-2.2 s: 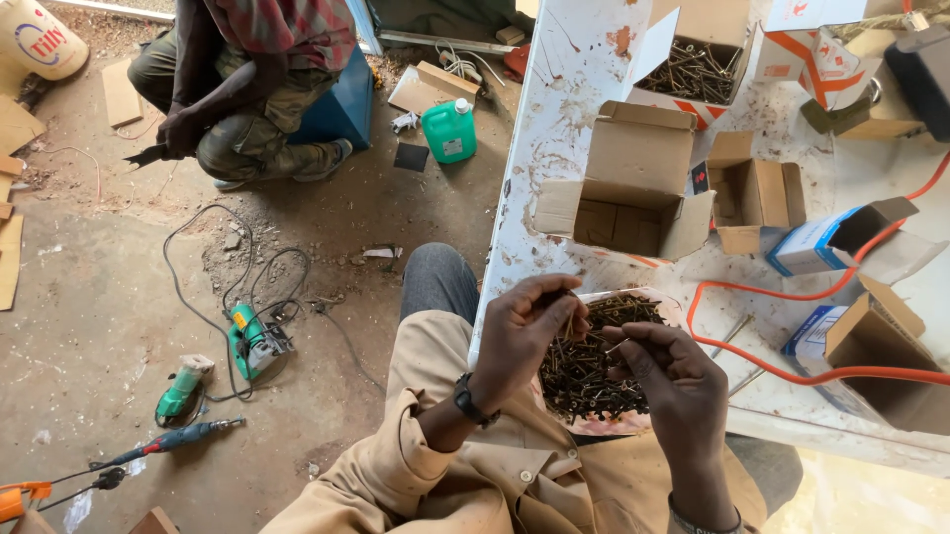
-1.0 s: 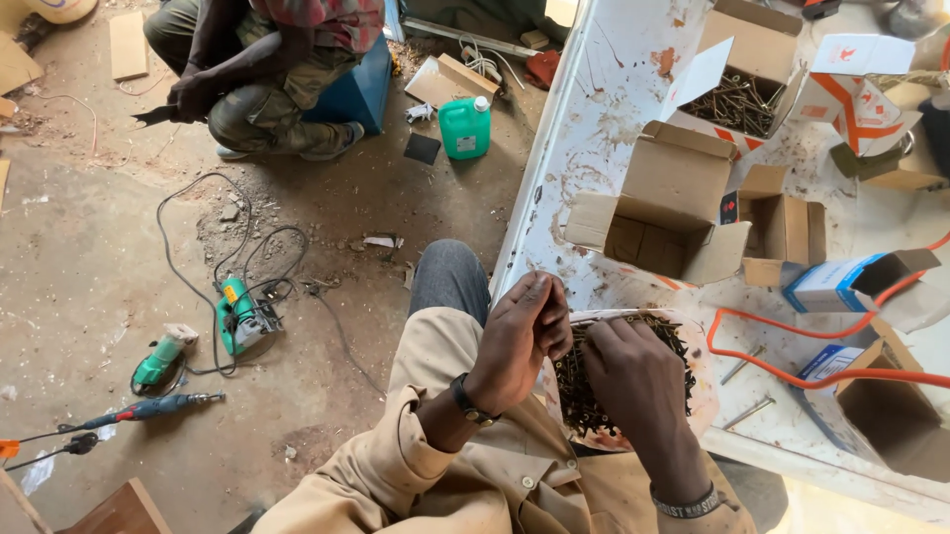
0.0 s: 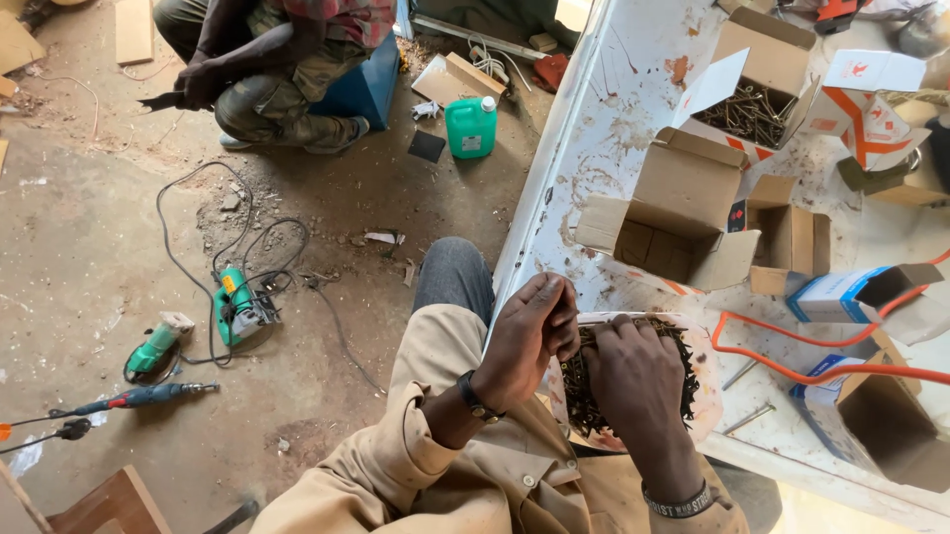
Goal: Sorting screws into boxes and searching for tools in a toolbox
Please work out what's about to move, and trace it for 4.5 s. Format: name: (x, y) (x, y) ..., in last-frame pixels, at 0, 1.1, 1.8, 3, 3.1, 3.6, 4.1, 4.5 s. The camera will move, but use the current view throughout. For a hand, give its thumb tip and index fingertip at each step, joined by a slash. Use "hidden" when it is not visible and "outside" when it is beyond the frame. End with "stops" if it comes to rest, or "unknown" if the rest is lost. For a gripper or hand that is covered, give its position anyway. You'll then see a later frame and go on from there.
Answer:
handful of long brass screws: hidden hidden hidden (629, 343) (615, 331) (596, 320) (609, 328) (605, 331)
left hand: (560, 280)/(569, 303) (626, 358)/(660, 351) (627, 369)/(670, 352) (632, 319)/(650, 321) (622, 298)/(627, 312) (580, 269)/(629, 287) (584, 276)/(645, 288) (582, 278)/(642, 292)
right hand: (587, 349)/(602, 353) (650, 373)/(641, 376) (649, 374)/(635, 364) (661, 365)/(657, 356) (666, 372)/(664, 362) (629, 378)/(638, 382) (619, 383)/(640, 386) (635, 384)/(636, 382)

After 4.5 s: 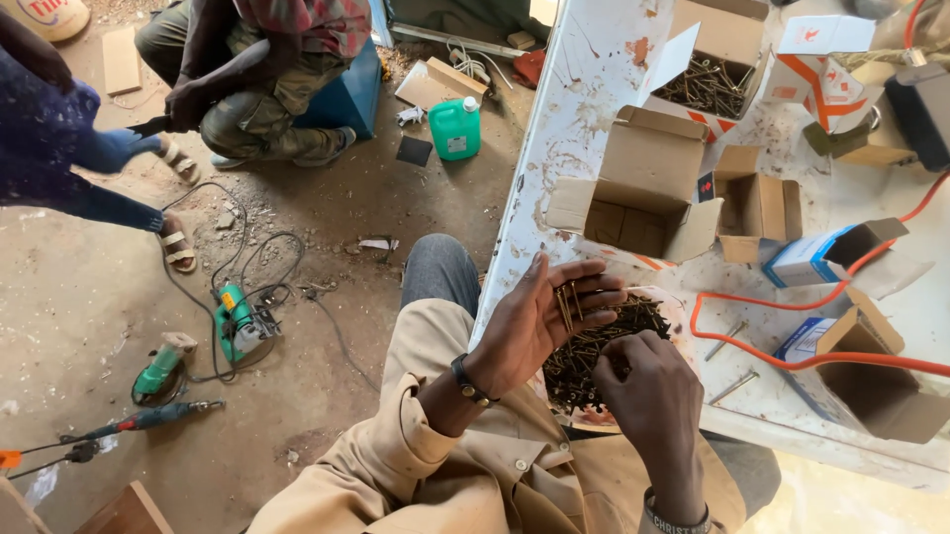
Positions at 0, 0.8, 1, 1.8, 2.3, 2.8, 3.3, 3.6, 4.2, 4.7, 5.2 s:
handful of long brass screws: (568, 306) (580, 324) (575, 327) hidden hidden hidden hidden (517, 320) hidden hidden (521, 326)
left hand: (541, 256)/(603, 265) (584, 294)/(615, 299) (573, 294)/(602, 310) (517, 293)/(522, 313) (527, 302)/(547, 301) (528, 304)/(546, 301) (525, 302)/(548, 301) (547, 314)/(551, 300) (544, 316)/(550, 304) (544, 320)/(543, 315) (554, 327)/(544, 319)
right hand: (609, 358)/(611, 357) (587, 339)/(593, 344) (567, 340)/(588, 334) (576, 351)/(579, 340) (581, 326)/(582, 330) (569, 334)/(570, 328) (573, 331)/(570, 333) (640, 346)/(651, 319) (573, 311)/(605, 335) (597, 328)/(619, 338) (720, 326)/(684, 341)

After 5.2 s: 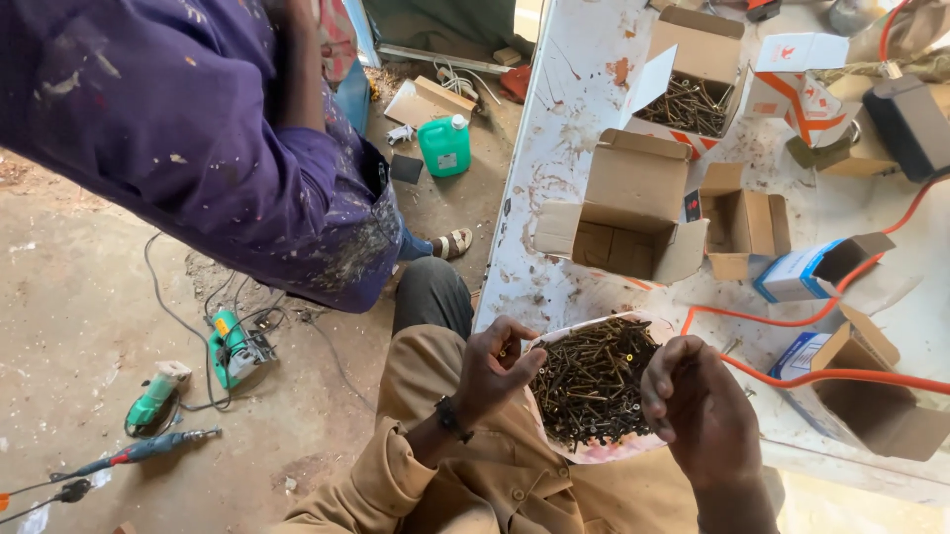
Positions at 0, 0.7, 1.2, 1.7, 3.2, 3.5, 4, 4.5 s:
handful of long brass screws: (509, 352) (506, 348) hidden hidden hidden hidden hidden (635, 388)
left hand: (542, 352)/(532, 343) (535, 345)/(527, 346) (535, 343)/(527, 346) (535, 343)/(527, 348) (530, 356)/(525, 335) (579, 370)/(578, 372) (580, 353)/(577, 375) (628, 413)/(616, 406)
right hand: (706, 349)/(670, 365) (624, 357)/(635, 382) (623, 388)/(624, 375) (679, 379)/(657, 373) (604, 373)/(588, 382) (563, 403)/(555, 391) (699, 353)/(656, 344) (729, 380)/(665, 348)

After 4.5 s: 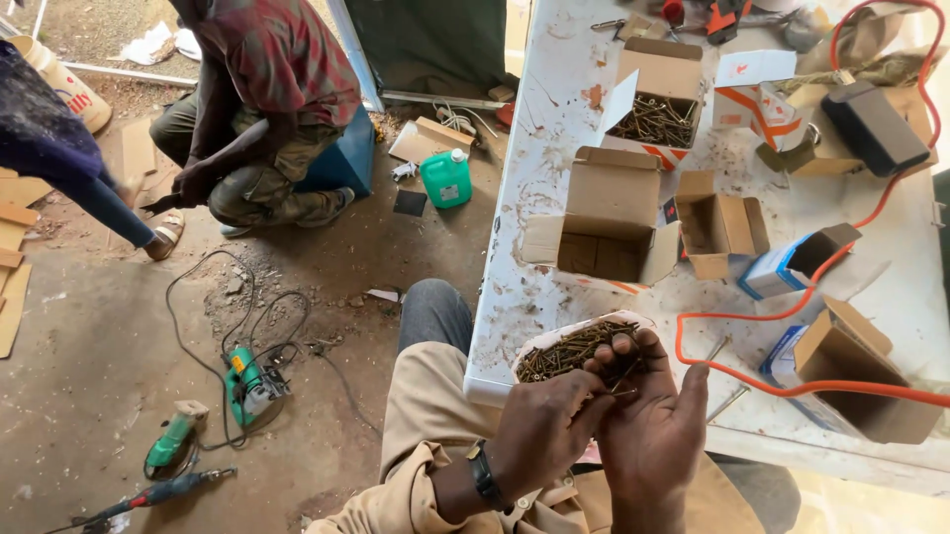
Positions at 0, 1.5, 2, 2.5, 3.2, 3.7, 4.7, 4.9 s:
handful of long brass screws: (617, 378) hidden hidden hidden hidden (556, 417) hidden hidden
left hand: (612, 402)/(601, 397) (608, 407)/(594, 404) (609, 435)/(613, 420) (585, 376)/(606, 405) (563, 378)/(590, 398) (564, 352)/(568, 403) (547, 347)/(562, 383) (544, 346)/(549, 397)
right hand: (704, 365)/(643, 340) (621, 389)/(619, 374) (627, 416)/(628, 408) (568, 463)/(555, 458) (578, 437)/(566, 413) (547, 438)/(563, 384) (553, 432)/(552, 389) (540, 443)/(538, 399)

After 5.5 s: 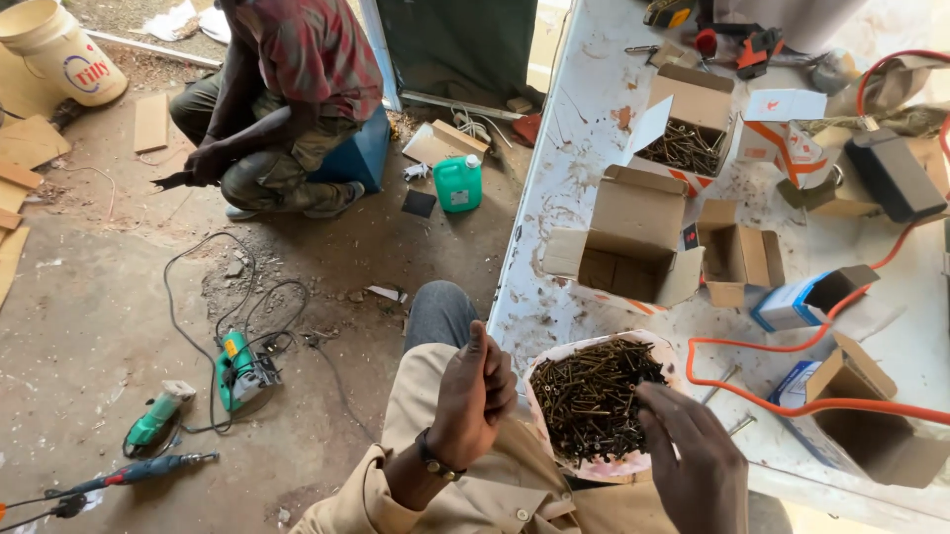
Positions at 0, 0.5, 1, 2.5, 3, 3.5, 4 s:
handful of long brass screws: hidden hidden hidden (559, 382) (561, 389) (563, 396) (566, 403)
left hand: (474, 328)/(485, 371) (510, 345)/(503, 378) (516, 351)/(509, 378) (583, 390)/(574, 365) (608, 403)/(596, 402) (616, 411)/(616, 409) (563, 338)/(605, 382)
right hand: (647, 410)/(639, 387) (609, 371)/(599, 340) (622, 372)/(614, 371) (630, 386)/(614, 381) (627, 395)/(614, 385) (622, 397)/(615, 393) (604, 418)/(598, 413)

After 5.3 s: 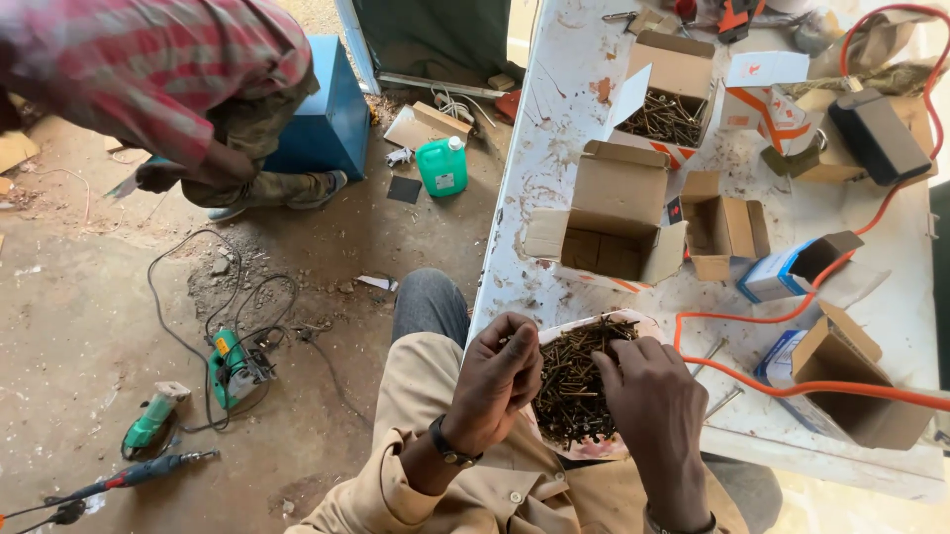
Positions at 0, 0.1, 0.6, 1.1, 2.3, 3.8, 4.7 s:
handful of long brass screws: (512, 350) (509, 350) (531, 382) (535, 383) hidden hidden hidden
left hand: (530, 333)/(530, 343) (533, 341)/(531, 346) (536, 336)/(554, 363) (537, 336)/(555, 364) (551, 349)/(550, 373) (557, 350)/(551, 374) (562, 350)/(556, 375)
right hand: (598, 353)/(616, 351) (594, 361)/(619, 370) (632, 364)/(632, 372) (619, 388)/(618, 380) (572, 360)/(582, 346) (594, 380)/(595, 361) (610, 356)/(601, 342)

